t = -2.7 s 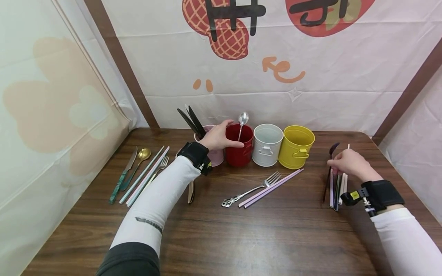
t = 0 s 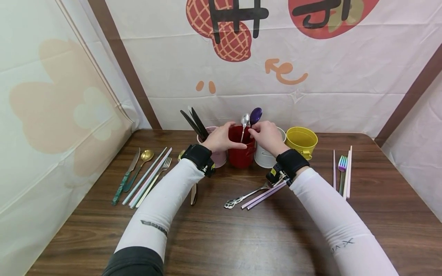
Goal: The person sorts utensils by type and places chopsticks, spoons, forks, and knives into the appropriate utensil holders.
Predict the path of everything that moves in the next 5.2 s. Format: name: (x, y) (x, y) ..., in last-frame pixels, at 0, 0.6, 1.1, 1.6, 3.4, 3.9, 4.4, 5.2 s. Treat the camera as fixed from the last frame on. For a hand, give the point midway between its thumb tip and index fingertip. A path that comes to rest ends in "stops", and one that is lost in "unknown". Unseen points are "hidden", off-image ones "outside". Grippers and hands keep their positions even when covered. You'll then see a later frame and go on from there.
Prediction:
pale pink chopstick: (349, 171) (349, 171) (349, 171) (349, 171) (349, 171) (357, 167) (363, 163) (348, 88)
right hand: (240, 132) (242, 130) (257, 127) (300, 126) unknown

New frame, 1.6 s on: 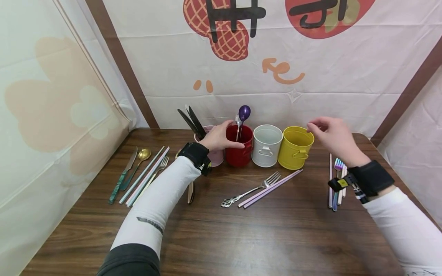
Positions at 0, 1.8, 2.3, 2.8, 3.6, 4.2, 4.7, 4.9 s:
pale pink chopstick: (345, 171) (345, 171) (355, 165) (358, 163) (344, 88) (296, 109) (282, 124) (283, 123)

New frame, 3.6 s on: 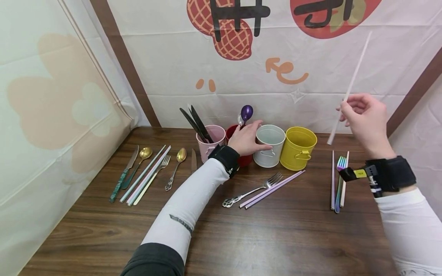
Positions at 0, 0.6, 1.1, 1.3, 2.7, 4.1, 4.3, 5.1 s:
pale pink chopstick: (349, 89) (300, 109) (285, 124) (285, 124) (270, 123) stops
pale pink chopstick: (344, 184) (344, 184) (344, 184) (344, 184) (344, 184) (350, 179) (355, 174) (354, 124)
right hand: (333, 103) (285, 115) (272, 135) (271, 136) (346, 161) (341, 178) (345, 172) (342, 123)

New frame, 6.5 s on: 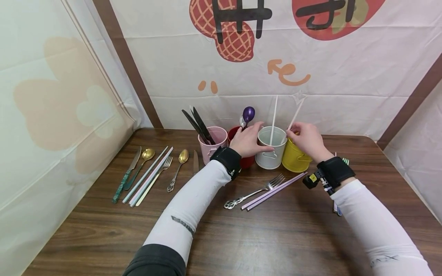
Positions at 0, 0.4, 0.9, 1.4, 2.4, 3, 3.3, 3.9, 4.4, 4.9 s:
pale pink chopstick: (289, 127) (268, 126) stops
lavender chopstick: (335, 207) (335, 207) (335, 207) (335, 207) (335, 181) (339, 173) (345, 164) (351, 119) (329, 94) (293, 112)
right hand: (278, 132) (283, 131) (318, 133) (339, 158) (328, 180) (329, 174) (334, 163) (333, 125) (305, 105) (277, 117)

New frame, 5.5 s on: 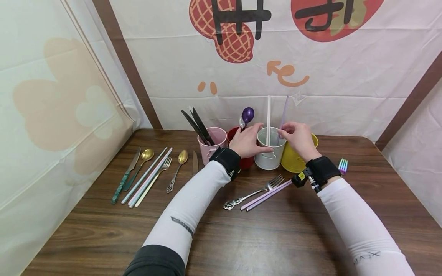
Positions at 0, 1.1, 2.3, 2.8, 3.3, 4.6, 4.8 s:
lavender chopstick: (281, 126) (272, 125) stops
iridescent fork: (343, 167) (343, 167) (338, 186) hidden hidden (333, 112) (324, 122)
left hand: (259, 137) (263, 136) (286, 139) stops
right hand: (270, 131) (317, 139) (333, 186) unknown

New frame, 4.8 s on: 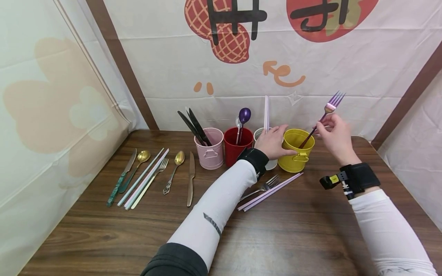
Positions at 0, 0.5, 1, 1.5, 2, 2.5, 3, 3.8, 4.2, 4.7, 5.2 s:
iridescent fork: (320, 123) (306, 134) (294, 133) stops
ornate silver fork: (251, 194) (251, 194) (251, 194) (251, 194) (251, 194) (251, 194) (254, 193) (251, 192) (250, 190) (265, 159) (281, 130)
left hand: (283, 139) (283, 139) (283, 139) (283, 138) (263, 154) (246, 187) (243, 193) (242, 192) (245, 187) (257, 160) (274, 129)
right hand: (309, 122) (297, 134) (298, 134) (302, 133) (294, 138) (292, 139) stops

